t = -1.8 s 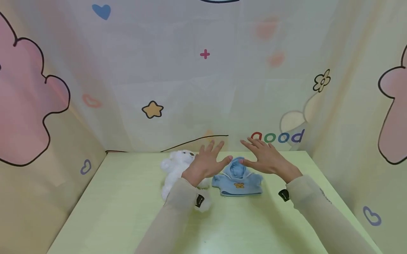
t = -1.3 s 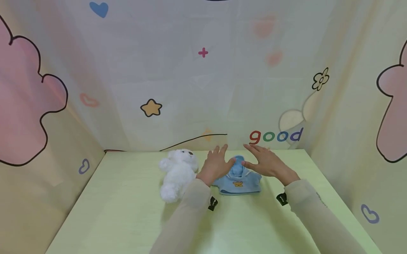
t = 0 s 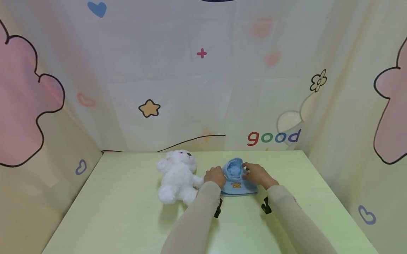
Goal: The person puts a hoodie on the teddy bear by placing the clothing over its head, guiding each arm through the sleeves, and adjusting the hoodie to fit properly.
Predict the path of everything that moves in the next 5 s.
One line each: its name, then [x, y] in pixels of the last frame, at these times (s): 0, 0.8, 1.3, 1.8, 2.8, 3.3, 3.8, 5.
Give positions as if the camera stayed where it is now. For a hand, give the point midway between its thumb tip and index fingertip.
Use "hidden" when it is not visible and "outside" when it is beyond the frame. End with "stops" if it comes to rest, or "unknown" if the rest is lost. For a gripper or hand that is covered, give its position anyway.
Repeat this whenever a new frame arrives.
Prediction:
small light blue hoodie: [237, 179] [237, 181] [237, 179] [236, 169] [224, 143] [211, 137] [197, 144] [186, 165]
left hand: [223, 173] [223, 174] [223, 169] [222, 159] [205, 137] [194, 129] [183, 133] [172, 153]
right hand: [242, 168] [245, 171] [246, 167] [248, 158] [239, 135] [228, 130] [215, 137] [202, 163]

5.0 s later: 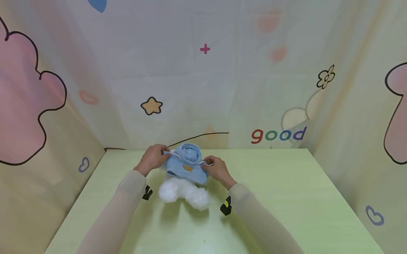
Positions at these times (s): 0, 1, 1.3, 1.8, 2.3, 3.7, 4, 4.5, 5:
white teddy bear: [182, 186] [188, 185] [201, 185] [213, 188] [207, 188] [213, 188] stops
small light blue hoodie: [188, 164] [193, 163] [203, 163] [211, 167] [208, 166] [211, 167] [211, 168] [212, 167] [213, 156]
left hand: [174, 152] [178, 158] [187, 159] [193, 163] [201, 168] [202, 176] [203, 173] [206, 168] [205, 154]
right hand: [205, 161] [211, 162] [221, 160] [228, 162] [227, 161] [221, 174] [221, 173] [224, 166] [224, 153]

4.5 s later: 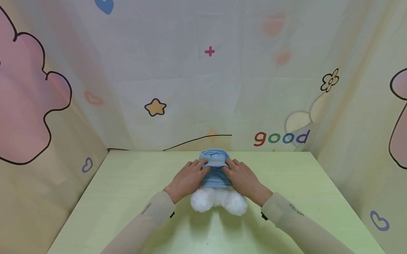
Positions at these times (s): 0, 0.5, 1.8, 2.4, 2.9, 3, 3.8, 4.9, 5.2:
white teddy bear: [218, 195] [218, 195] [218, 195] [218, 195] [218, 195] [218, 195] [218, 195] [218, 186] [219, 187]
small light blue hoodie: [216, 169] [216, 158] [219, 138] [220, 141] [219, 141] [217, 142] [215, 147] [216, 150] [217, 151]
left hand: [209, 169] [209, 155] [214, 138] [214, 144] [214, 146] [212, 146] [208, 154] [211, 161] [212, 159]
right hand: [228, 168] [228, 155] [230, 138] [229, 144] [228, 146] [227, 147] [229, 155] [225, 160] [225, 158]

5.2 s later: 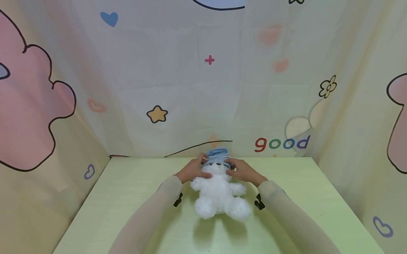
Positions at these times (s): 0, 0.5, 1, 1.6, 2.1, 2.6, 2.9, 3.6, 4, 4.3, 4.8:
small light blue hoodie: [218, 157] [217, 157] [217, 157] [216, 162] [214, 162] [214, 161] [214, 162] stops
left hand: [213, 164] [214, 166] [215, 167] [211, 171] [206, 170] [206, 169] [205, 170] [206, 170] [207, 172] [207, 171] [204, 176]
right hand: [225, 164] [225, 165] [224, 167] [223, 172] [228, 170] [227, 171] [228, 171] [227, 172] [228, 172] [228, 173] [227, 176]

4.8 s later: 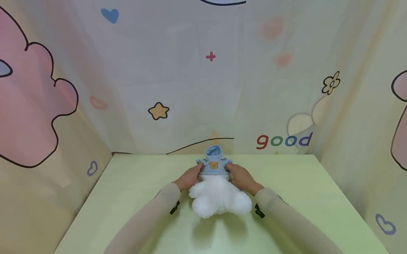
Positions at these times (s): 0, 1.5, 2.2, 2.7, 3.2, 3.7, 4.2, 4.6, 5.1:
small light blue hoodie: [214, 162] [215, 163] [215, 163] [216, 166] [216, 168] [217, 168] [216, 170] stops
left hand: [205, 173] [204, 170] [208, 169] [210, 173] [212, 175] [212, 180] [209, 177] [210, 180] [209, 181]
right hand: [229, 173] [229, 172] [225, 168] [223, 173] [224, 174] [225, 180] [225, 182] [223, 178] [224, 182]

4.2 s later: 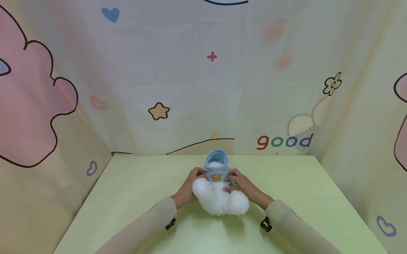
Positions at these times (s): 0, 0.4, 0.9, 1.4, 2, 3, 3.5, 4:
white teddy bear: [218, 195] [217, 194] [218, 193] [217, 193] [217, 190] [216, 185] [216, 187] [218, 188]
right hand: [225, 183] [223, 178] [225, 183] [224, 183] [228, 177] [226, 174] [226, 172] [227, 179]

